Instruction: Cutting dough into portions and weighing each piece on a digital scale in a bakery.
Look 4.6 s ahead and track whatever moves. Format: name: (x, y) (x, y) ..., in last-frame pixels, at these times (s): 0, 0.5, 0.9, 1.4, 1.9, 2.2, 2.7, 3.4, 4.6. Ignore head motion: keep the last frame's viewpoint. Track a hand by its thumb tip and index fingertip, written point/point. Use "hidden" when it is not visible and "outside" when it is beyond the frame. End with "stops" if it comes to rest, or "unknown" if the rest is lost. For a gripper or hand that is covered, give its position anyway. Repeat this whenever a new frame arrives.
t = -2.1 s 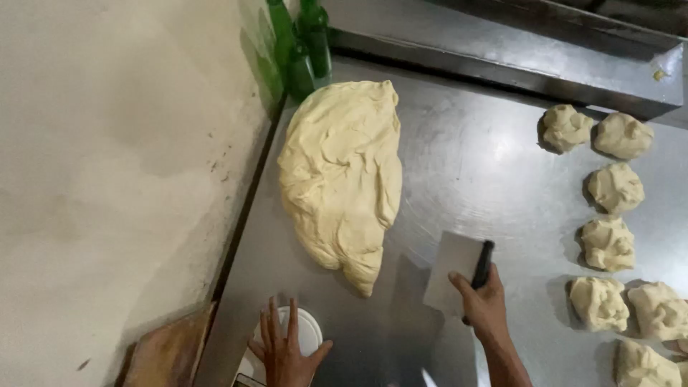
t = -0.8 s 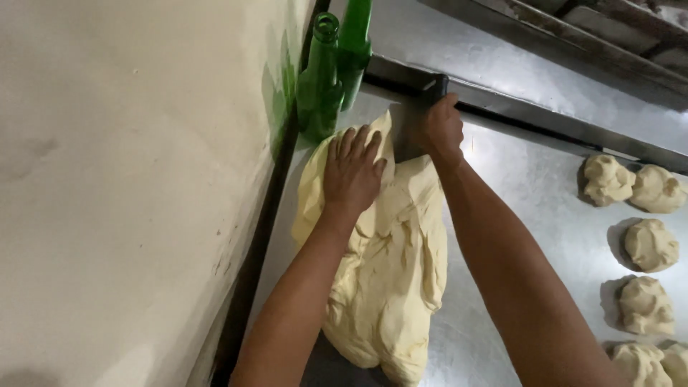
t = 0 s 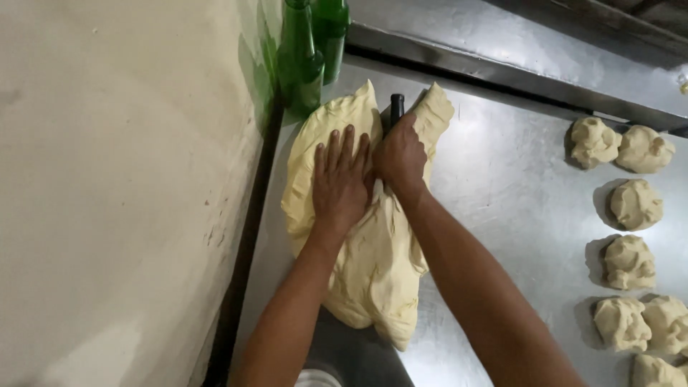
metal dough scraper with black handle: (391, 127) (402, 172) (403, 156) (404, 170) (447, 180) (397, 205) (414, 241) (429, 238) (515, 361)
long strip of dough: (417, 204) (417, 204) (417, 204) (417, 204) (417, 204) (417, 204) (417, 204) (417, 204) (471, 235)
left hand: (373, 170)/(365, 135) (376, 175)/(367, 146) (374, 180)/(370, 150) (377, 198)/(363, 165) (370, 214)/(358, 178) (376, 220)/(360, 186) (365, 225)/(350, 195) (351, 223)/(340, 195) (419, 321)/(413, 300)
right hand: (379, 134)/(406, 122) (392, 172)/(420, 164) (401, 163)/(419, 153) (398, 177)/(419, 167) (442, 179)/(464, 171) (376, 220)/(407, 209) (408, 243)/(434, 234) (422, 240)/(443, 231) (526, 356)/(515, 346)

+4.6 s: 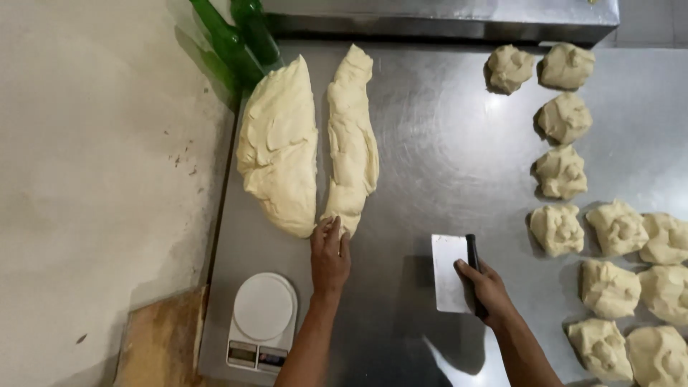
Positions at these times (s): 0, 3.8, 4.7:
metal dough scraper with black handle: (456, 273) outside outside
long strip of dough: (350, 142) (462, 348) (479, 366)
left hand: (349, 237)/(342, 220) (366, 333)/(344, 301) (388, 362)/(366, 321)
right hand: (459, 264)/(458, 263) outside outside

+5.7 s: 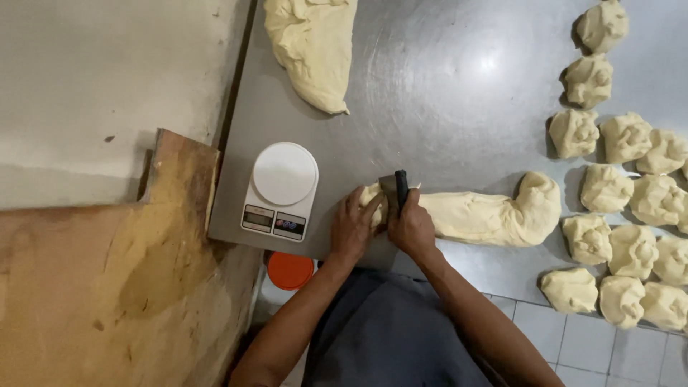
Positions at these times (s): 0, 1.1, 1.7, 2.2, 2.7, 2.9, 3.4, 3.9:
metal dough scraper with black handle: (394, 196) (423, 202) (406, 219) (385, 215) (415, 215) (428, 216) (425, 221) (419, 234)
tapered dough portion: (372, 202) (283, 189) (283, 189) (283, 189) (283, 189) (283, 189) (283, 189) (291, 187)
left hand: (375, 228)/(380, 197) (400, 232)/(380, 211) (384, 228)/(379, 218) (359, 216)/(358, 208) (370, 216)/(369, 198) (387, 215)/(387, 199) (343, 208)/(336, 195) (316, 192)/(294, 167)
right hand: (393, 215)/(413, 201) (419, 202)/(420, 194) (408, 227)/(416, 211) (388, 229)/(400, 212) (407, 220)/(414, 207) (421, 220)/(428, 206) (420, 225)/(427, 213) (414, 232)/(424, 222)

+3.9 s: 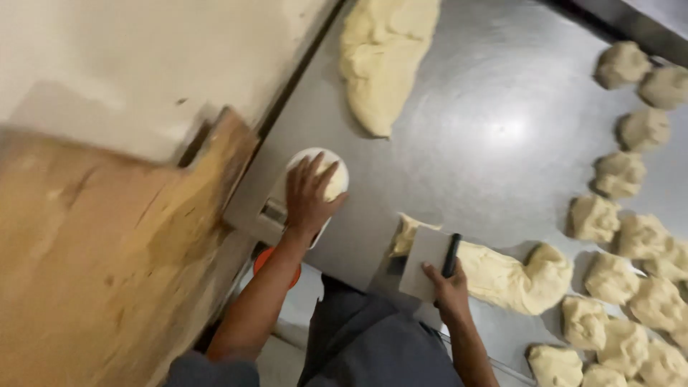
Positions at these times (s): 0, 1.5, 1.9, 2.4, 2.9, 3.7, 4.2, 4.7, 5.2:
metal dough scraper with black handle: (429, 264) (553, 294) (495, 264) (472, 253) (457, 254) (488, 268) (463, 271) (456, 258) (493, 264)
tapered dough portion: (326, 180) (635, 103) stops
round dough portion: hidden hidden (444, 247) (441, 247) (378, 198) (324, 172) stops
left hand: (345, 192)/(336, 161) (535, 190)/(538, 161) (447, 290)/(462, 240) (441, 270)/(460, 240) (388, 217)/(392, 194) (447, 280)/(444, 262) (442, 279)/(440, 270) (388, 217)/(381, 205) (461, 264)/(452, 243)
right hand: (426, 261)/(436, 255) (551, 293)/(558, 285) (490, 276)/(506, 272) (462, 264)/(485, 262) (452, 256)/(463, 254) (482, 275)/(490, 264) (462, 283)/(480, 268) (448, 272)/(470, 264) (486, 269)/(491, 258)

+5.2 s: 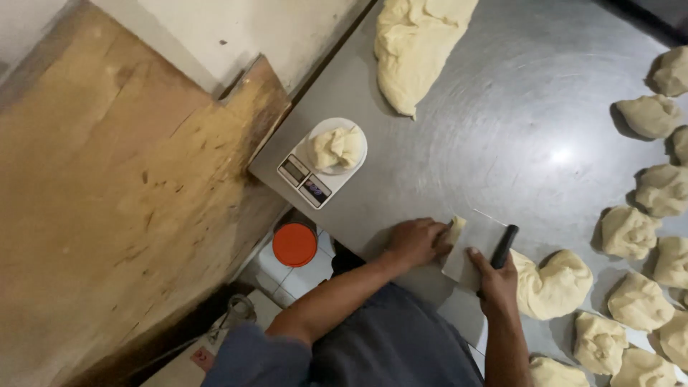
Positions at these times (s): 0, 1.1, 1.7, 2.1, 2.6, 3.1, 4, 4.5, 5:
metal dough scraper with black handle: (479, 249) (450, 235) (471, 246) (469, 249) (466, 247) (464, 248) (468, 242) (477, 244) (454, 224)
left hand: (448, 244)/(442, 226) (403, 190)/(404, 181) (438, 241)/(443, 231) (438, 234)/(440, 227) (440, 234)/(439, 228) (441, 233)/(440, 229) (432, 220)/(431, 207) (447, 235)/(445, 228) (380, 176)/(377, 157)
right hand: (471, 252)/(478, 245) (438, 246)/(461, 243) (463, 248)/(473, 239) (461, 250)/(475, 243) (458, 248)/(472, 244) (454, 252)/(473, 249) (462, 241)/(479, 240) (468, 245)/(485, 246) (441, 231)/(466, 229)

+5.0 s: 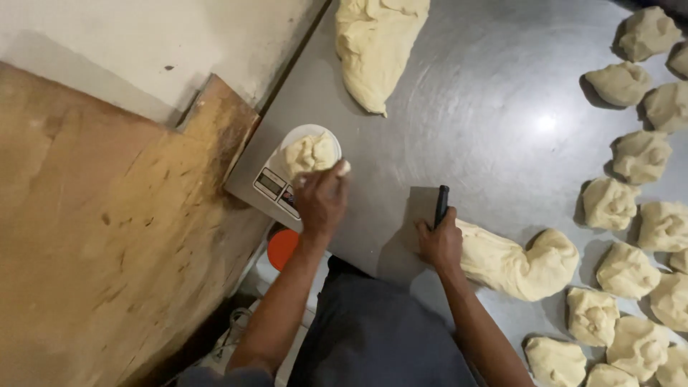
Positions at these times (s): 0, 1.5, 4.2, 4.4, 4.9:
metal dough scraper with black handle: (430, 211) (422, 216) (471, 260) (504, 262) (572, 286)
round dough portion: (310, 154) (310, 154) (288, 145) (380, 141) (603, 126)
left hand: (346, 175)/(340, 157) (346, 179)/(341, 162) (320, 180)/(319, 161) (405, 141)/(406, 121) (655, 140)/(650, 106)
right hand: (418, 220)/(442, 215) (411, 229)/(435, 222) (472, 258)/(481, 253) (506, 259)/(512, 252) (572, 282)/(576, 279)

